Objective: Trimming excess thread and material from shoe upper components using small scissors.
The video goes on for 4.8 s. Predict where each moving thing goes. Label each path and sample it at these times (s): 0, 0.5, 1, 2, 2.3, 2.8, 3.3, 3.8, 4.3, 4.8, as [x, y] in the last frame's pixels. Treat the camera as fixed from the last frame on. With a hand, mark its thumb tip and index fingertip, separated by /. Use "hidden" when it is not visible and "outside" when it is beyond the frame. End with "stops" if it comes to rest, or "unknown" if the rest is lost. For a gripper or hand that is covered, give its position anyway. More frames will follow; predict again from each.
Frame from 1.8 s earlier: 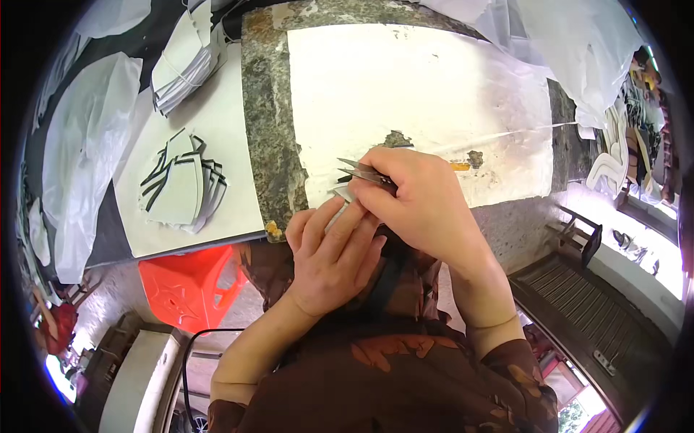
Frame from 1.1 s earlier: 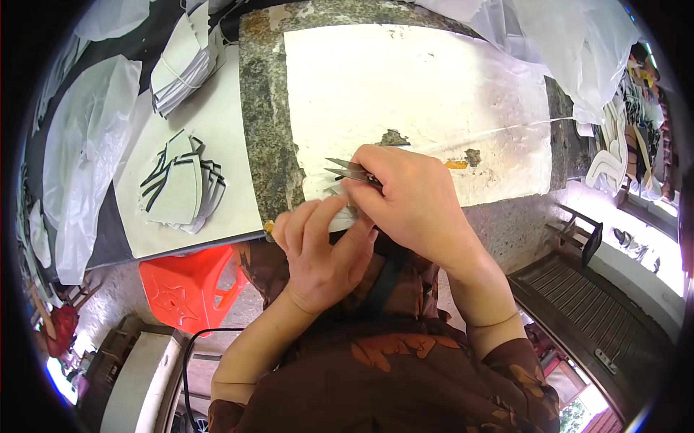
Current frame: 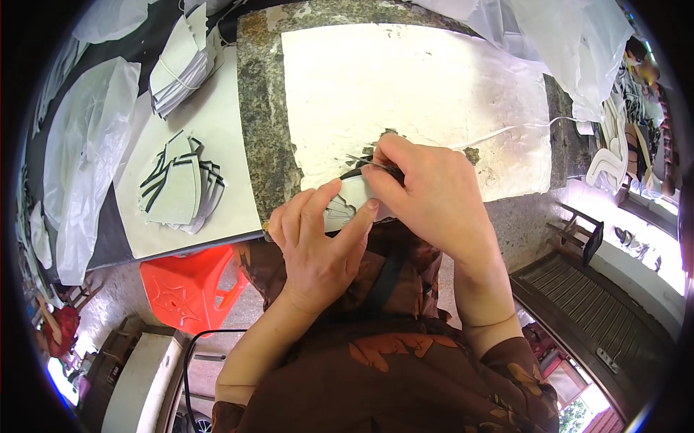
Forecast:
small black thread snips: [382, 167] [388, 167] [405, 168] [423, 150] [412, 147] [427, 149] [414, 171] [414, 179] stops
pale shoe upper piece with black trim: [356, 195] [364, 194] [378, 196] [389, 190] [389, 190] [382, 190] [388, 201] [375, 218] [379, 219] [389, 222]
long thin white tape: [501, 130] [507, 132] [515, 133] [520, 121] [520, 121] [530, 122] [526, 134] stops
left hand: [355, 227]/[372, 206] [366, 220]/[370, 201] [359, 211]/[363, 184] [356, 212]/[379, 180] [354, 215]/[381, 179] [358, 207]/[356, 166] [378, 204]/[373, 181] [374, 194]/[378, 185] [379, 191]/[379, 179] [386, 194]/[388, 185]
right hand: [376, 169]/[388, 168] [386, 172]/[400, 168] [399, 175]/[407, 170] [407, 161]/[413, 159] [402, 157]/[410, 155] [404, 161]/[401, 151] [403, 190]/[401, 174] [438, 187]/[409, 161] [413, 194]/[403, 161] [409, 199]/[398, 163]

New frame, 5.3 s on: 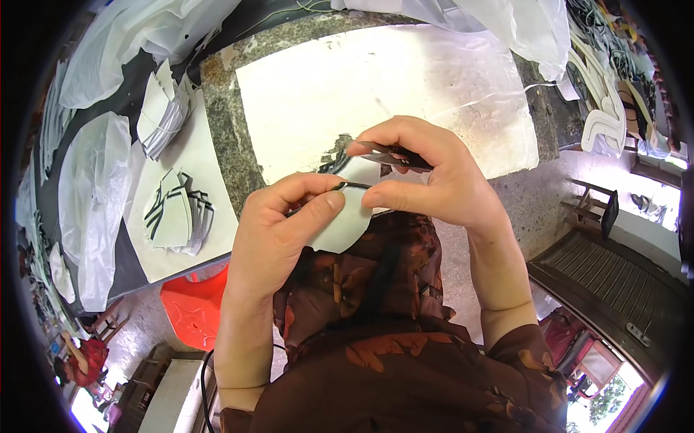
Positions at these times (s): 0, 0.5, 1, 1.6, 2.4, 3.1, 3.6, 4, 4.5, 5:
small black thread snips: [393, 156] [381, 167] [383, 165] [400, 185] [378, 172] [397, 161] [389, 166] [381, 169] [396, 161] [383, 173]
pale shoe upper piece with black trim: [345, 222] [354, 224] [352, 227] [354, 229] [357, 229] [346, 219] [350, 217] [352, 219] [347, 213] [195, 219]
long thin white tape: [477, 104] [478, 106] [478, 107] [480, 104] [478, 107] [474, 110] [466, 114] [466, 114] [466, 108] [463, 117]
left hand: [337, 195]/[342, 185] [348, 207]/[346, 195] [350, 202]/[344, 191] [349, 202]/[345, 196] [351, 198]/[349, 198] [267, 161]/[333, 191] [323, 219]/[325, 213] [326, 215]/[330, 215] [301, 228]/[314, 195] [157, 235]/[162, 221]
right hand: [368, 184]/[356, 158] [367, 185]/[365, 171] [364, 191]/[365, 178] [375, 188]/[376, 176] [365, 192]/[368, 185] [370, 183]/[374, 184] [361, 184]/[365, 184] [358, 189]/[364, 189] [368, 185]/[371, 182] [361, 178]/[355, 174]

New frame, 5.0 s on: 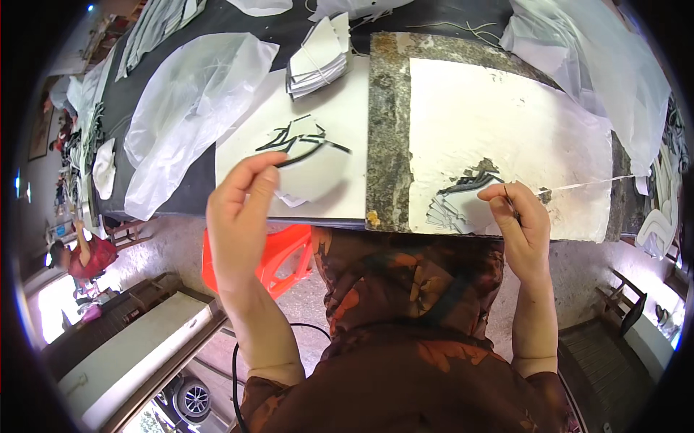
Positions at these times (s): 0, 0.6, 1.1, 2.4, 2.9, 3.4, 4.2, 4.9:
small black thread snips: [510, 204] [451, 286] [506, 226] [461, 188] [464, 188] [477, 179] [483, 187] [491, 185]
pale shoe upper piece with black trim: [312, 173] [295, 164] stops
pale shoe upper piece with black trim: [473, 206] [473, 206] [473, 206] [441, 216] [447, 211] [459, 208] [469, 213] [474, 215]
long thin white tape: [580, 184] [563, 209] [567, 193] [567, 182] [570, 182] [578, 180] stops
left hand: [278, 170]/[286, 159] [440, 244]/[444, 231] [444, 237]/[449, 225] [440, 239]/[455, 220] [438, 240]/[458, 218] [442, 238]/[459, 213] [458, 223]/[459, 202] [457, 223]/[465, 198]
right hand: [491, 201]/[487, 195] [450, 289]/[437, 273] [476, 232]/[479, 231] [457, 195]/[460, 192] [462, 195]/[467, 192] [476, 186]/[483, 184] [482, 191]/[489, 189] [486, 188]/[494, 190]

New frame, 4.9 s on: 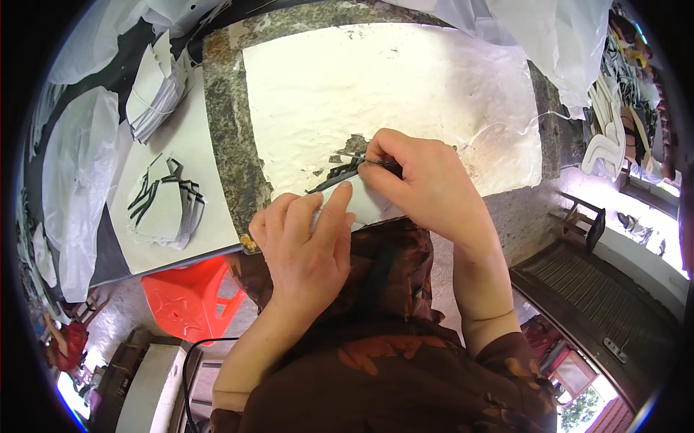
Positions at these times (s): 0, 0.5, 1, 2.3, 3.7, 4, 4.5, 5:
small black thread snips: [374, 161] [392, 154] [389, 145] [401, 212] [379, 200] [411, 176] [412, 178] [376, 200]
pale shoe upper piece with black trim: [362, 201] [369, 195] [372, 196] [345, 243] [359, 240] [361, 236] [353, 235] [239, 229]
long thin white tape: [497, 124] [501, 122] [501, 121] [518, 132] [510, 130] [510, 130] [505, 135] [492, 136]
left hand: [345, 217]/[344, 188] [344, 219]/[354, 187] [344, 218]/[357, 178] [339, 220]/[337, 217] [352, 212]/[360, 192] [352, 210]/[359, 192] [271, 170]/[342, 205] [209, 248]/[209, 241]
right hand: [367, 168]/[380, 165] [382, 162]/[393, 157] [380, 155]/[392, 148] [408, 209]/[382, 198] [375, 217]/[368, 185] [384, 194]/[382, 176] [381, 197]/[386, 196] [344, 206]/[339, 195]

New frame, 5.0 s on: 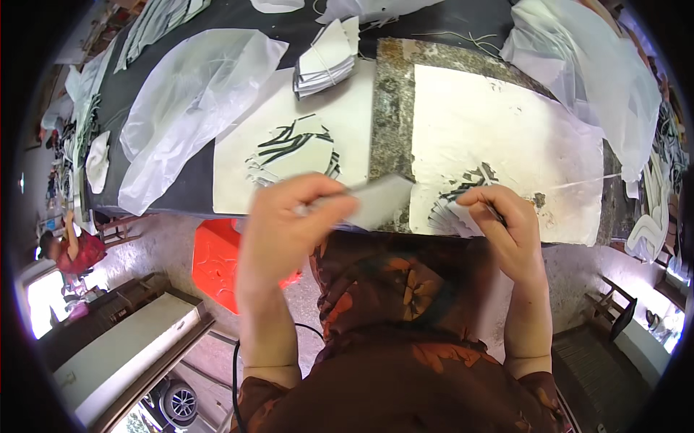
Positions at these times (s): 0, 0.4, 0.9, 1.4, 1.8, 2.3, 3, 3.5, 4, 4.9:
small black thread snips: [493, 211] [444, 264] [487, 247] [463, 202] [467, 196] [467, 197] [469, 192] [484, 196] [484, 197] [500, 183]
pale shoe upper piece with black trim: [374, 201] [285, 153] stops
long thin white tape: [577, 183] [553, 200] [566, 201] [565, 193] [563, 193] [565, 192] [567, 192] [569, 192] stops
left hand: [345, 205]/[344, 200] [360, 212]/[356, 161] [453, 251]/[452, 242] [436, 233]/[456, 221] [434, 233]/[456, 219] [434, 230]/[455, 220] [436, 230]/[452, 217] [441, 225]/[449, 215] [451, 219]/[456, 203] [452, 222]/[470, 203]
right hand: [469, 210]/[466, 200] [441, 261]/[424, 248] [471, 248]/[472, 236] [457, 207]/[463, 200] [460, 200]/[468, 193] [460, 204]/[467, 195] [467, 199]/[473, 193] [479, 199]/[484, 194] [480, 201]/[486, 197] [494, 187]/[499, 184]

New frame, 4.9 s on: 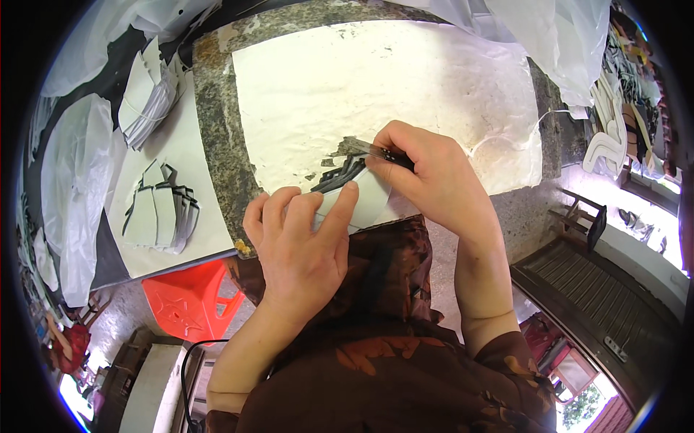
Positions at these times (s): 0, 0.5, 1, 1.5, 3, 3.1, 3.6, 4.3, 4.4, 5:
small black thread snips: [385, 154] [388, 145] [372, 157] [403, 166] [394, 186] [388, 188] [365, 179] [354, 183] [356, 183] [380, 173]
pale shoe upper piece with black trim: [364, 200] [371, 198] [361, 200] [363, 200] [341, 205] [337, 206] [311, 206] [329, 225] [330, 225] [334, 233]
long thin white tape: [494, 136] [497, 136] [497, 119] [503, 127] [506, 134] [505, 135] [507, 121] [502, 119] stops
left hand: [336, 218]/[350, 191] [336, 220]/[359, 180] [335, 216]/[344, 174] [337, 214]/[338, 186] [357, 246]/[339, 169] [350, 244]/[336, 175] [284, 211]/[286, 200] [309, 220]/[311, 201] [309, 219]/[311, 202] [269, 201]/[316, 202]
right hand: [376, 162]/[385, 154] [372, 156]/[386, 147] [370, 160]/[380, 152] [386, 184]/[387, 160] [379, 200]/[369, 181] [374, 201]/[364, 183] [390, 178]/[363, 168] [352, 203]/[339, 169] [353, 205]/[340, 170] [355, 200]/[359, 194]

